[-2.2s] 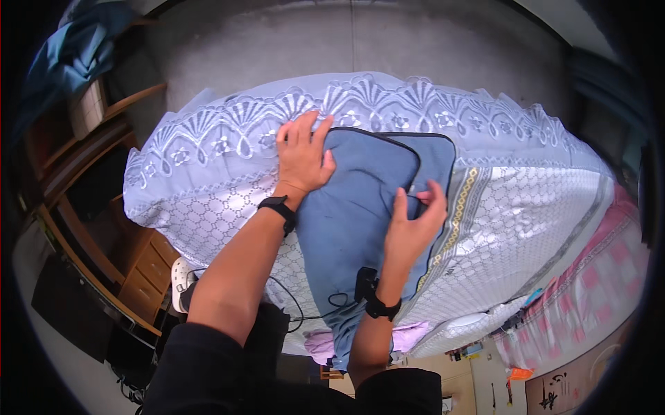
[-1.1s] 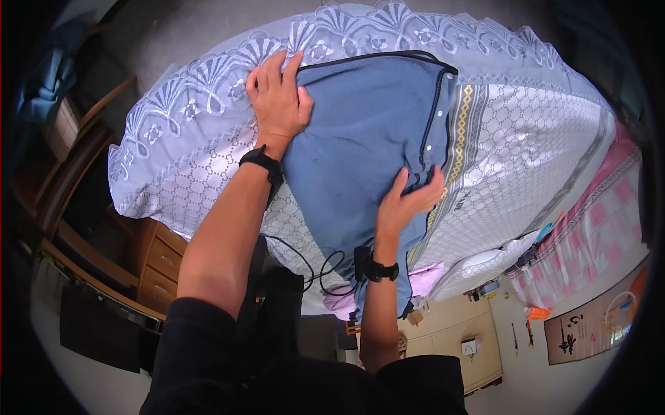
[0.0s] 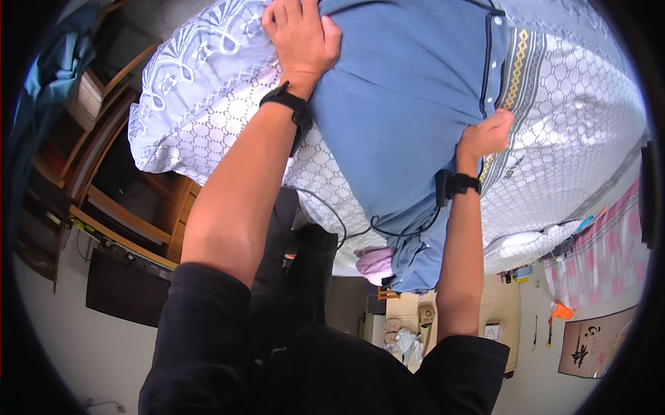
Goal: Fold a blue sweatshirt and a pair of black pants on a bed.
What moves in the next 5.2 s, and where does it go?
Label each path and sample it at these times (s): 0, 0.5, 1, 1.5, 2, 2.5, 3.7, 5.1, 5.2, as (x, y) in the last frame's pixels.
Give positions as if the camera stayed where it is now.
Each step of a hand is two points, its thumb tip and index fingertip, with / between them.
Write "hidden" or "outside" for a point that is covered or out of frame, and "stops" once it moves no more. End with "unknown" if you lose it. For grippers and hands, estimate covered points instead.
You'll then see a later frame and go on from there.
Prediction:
blue fleece garment with white snaps: (400, 145) (399, 139) (384, 152) (377, 153) (415, 207) (410, 194) (412, 195) (388, 178) (416, 203)
left hand: (333, 19)/outside (323, 14)/outside outside outside (442, 165)/(469, 160) (442, 170)/(464, 158) (442, 172)/(460, 156) (436, 179)/(453, 180) (437, 178)/(450, 179)
right hand: (506, 112)/(495, 114) (487, 97)/(488, 98) (482, 83)/(480, 90) (494, 159)/(496, 152) (445, 239)/(451, 240) (447, 234)/(451, 234) (437, 239)/(438, 239) (445, 211)/(442, 212) (445, 212)/(442, 212)

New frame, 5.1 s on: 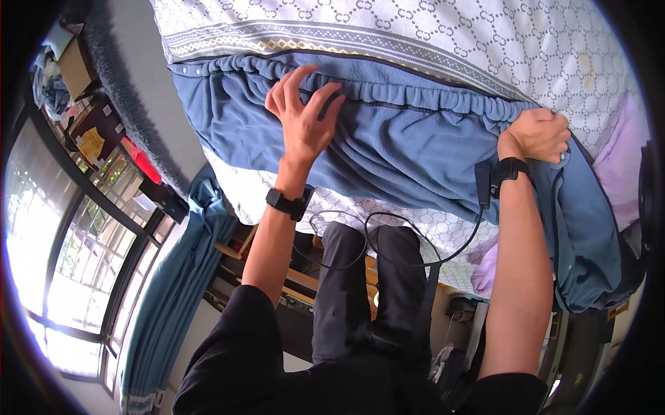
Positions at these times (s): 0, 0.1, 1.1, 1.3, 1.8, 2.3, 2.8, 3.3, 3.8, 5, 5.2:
blue fleece garment with white snaps: (395, 140) (395, 141) (427, 146) (434, 145) (435, 146) (417, 143) (412, 145) (434, 148) (467, 161) (473, 178) (483, 176)
left hand: (340, 100)/(334, 81) (339, 99)/(335, 84) (339, 49)/(333, 30) (347, 51)/(337, 29) (342, 52)/(333, 29) (347, 58)/(337, 33) (348, 53)/(339, 29) (347, 47)/(334, 27) (436, 107)/(446, 71) stops
right hand: (549, 113)/(552, 119) (548, 114)/(552, 119) (543, 112)/(550, 117) (544, 114)/(551, 118) (542, 112)/(548, 117) (545, 117)/(549, 122) (545, 114)/(550, 117) (543, 106)/(548, 112) (540, 106)/(543, 114) (547, 345)/(546, 345) (559, 320)/(566, 317)

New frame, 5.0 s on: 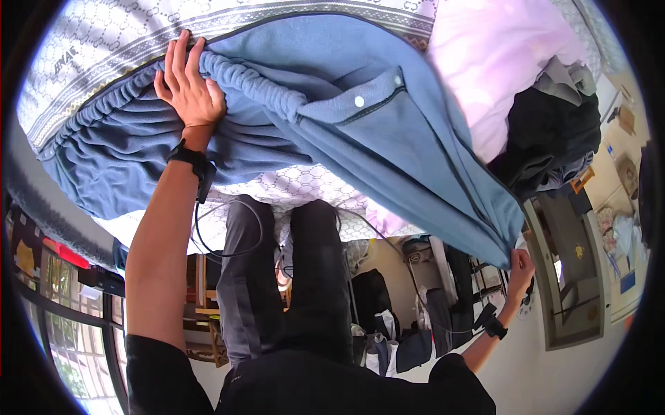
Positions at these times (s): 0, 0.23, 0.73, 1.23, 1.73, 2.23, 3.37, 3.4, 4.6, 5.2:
blue fleece garment with white snaps: (291, 119) (296, 110) (294, 110) (315, 111) (310, 108) (299, 104) (241, 117) (239, 116) (263, 112) (319, 105)
left hand: (209, 72)/(201, 36) (211, 72)/(203, 37) (208, 72)/(200, 36) (210, 72)/(202, 35) (211, 71)/(203, 35) (211, 72)/(202, 35) (231, 78)/(228, 42) (231, 78)/(228, 42) (211, 69)/(198, 36) (209, 72)/(200, 36)
right hand: (514, 250)/(513, 250) (511, 221)/(519, 214) (503, 212)/(514, 201) (587, 189)/(593, 188) (550, 173)/(562, 165) (533, 219)/(534, 213) (437, 61)/(459, 60) (445, 59)/(466, 59) (458, 103)/(462, 103) (491, 179)/(506, 170)

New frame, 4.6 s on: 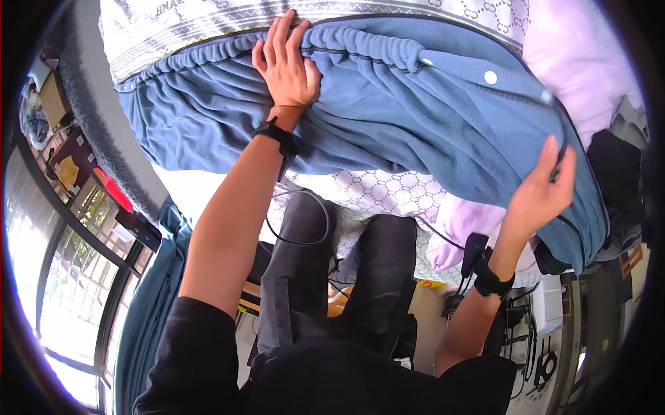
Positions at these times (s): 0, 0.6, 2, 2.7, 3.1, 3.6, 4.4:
blue fleece garment with white snaps: (353, 109) (393, 111) (409, 109) (405, 105) stops
right hand: (540, 134)/(543, 138) (558, 233)/(573, 226) unknown

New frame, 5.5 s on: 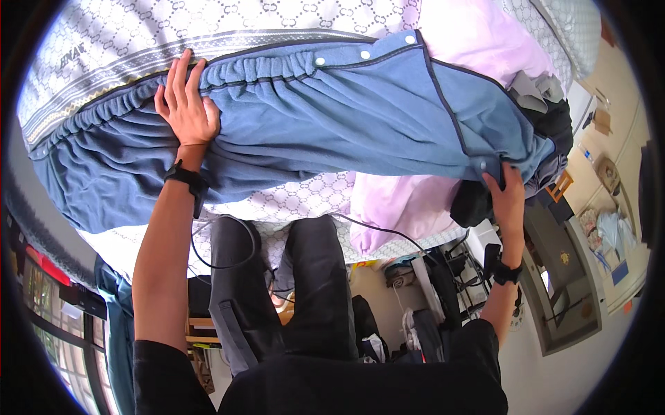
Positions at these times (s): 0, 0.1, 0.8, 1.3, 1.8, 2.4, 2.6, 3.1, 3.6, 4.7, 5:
blue fleece garment with white snaps: (296, 116) (301, 116) (292, 120) (280, 125) (241, 104) (241, 104) (241, 104) (241, 104) (241, 130) (231, 140) (205, 130)
left hand: (205, 94)/(201, 58) (208, 95)/(205, 58) (209, 94)/(207, 59) (208, 95)/(205, 60) (215, 94)/(212, 58) (224, 90)/(218, 56) (232, 89)/(224, 57) (69, 187)/(58, 182) (71, 200)/(72, 211) (78, 223)/(81, 225) (54, 244)/(48, 243)
right hand: (491, 176)/(500, 164) (498, 180)/(504, 169) (528, 159)/(535, 149) (525, 201)/(538, 189) (492, 177)/(516, 149) (408, 89)/(420, 79) (412, 87)/(421, 68) (169, 57)/(188, 20) (162, 67)/(191, 25) (164, 67)/(188, 28) (173, 63)/(187, 27)

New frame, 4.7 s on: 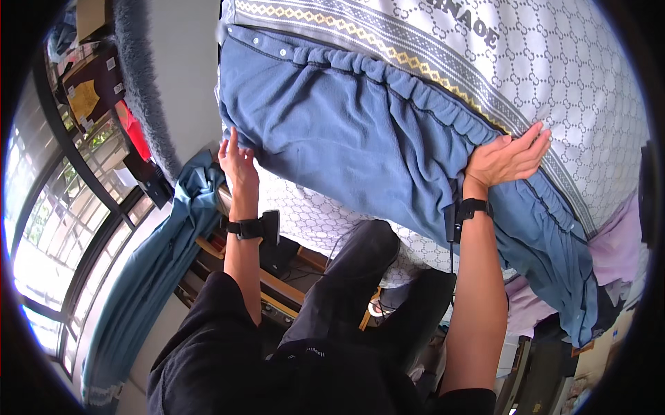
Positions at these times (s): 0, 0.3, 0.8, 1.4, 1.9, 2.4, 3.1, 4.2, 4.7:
blue fleece garment with white snaps: (405, 150) (394, 129) (463, 126) (456, 130) (388, 112) (409, 110) (391, 105) (380, 94) (424, 100)
left hand: (233, 134)/(232, 137) (206, 150)/(191, 139) (445, 264)/(463, 256) (395, 190)/(388, 170) (154, 195)/(165, 166) (414, 255)/(433, 239) (317, 159)/(304, 133) (344, 149)/(320, 123) (465, 257)/(465, 218)
right hand: (513, 135)/(540, 122) (515, 134)/(542, 122) (540, 227)/(532, 200) (512, 230)/(530, 225) (339, 158)/(365, 125) (523, 202)/(491, 168) (463, 208)/(504, 201) (486, 206)/(531, 200) (499, 189)/(482, 155)

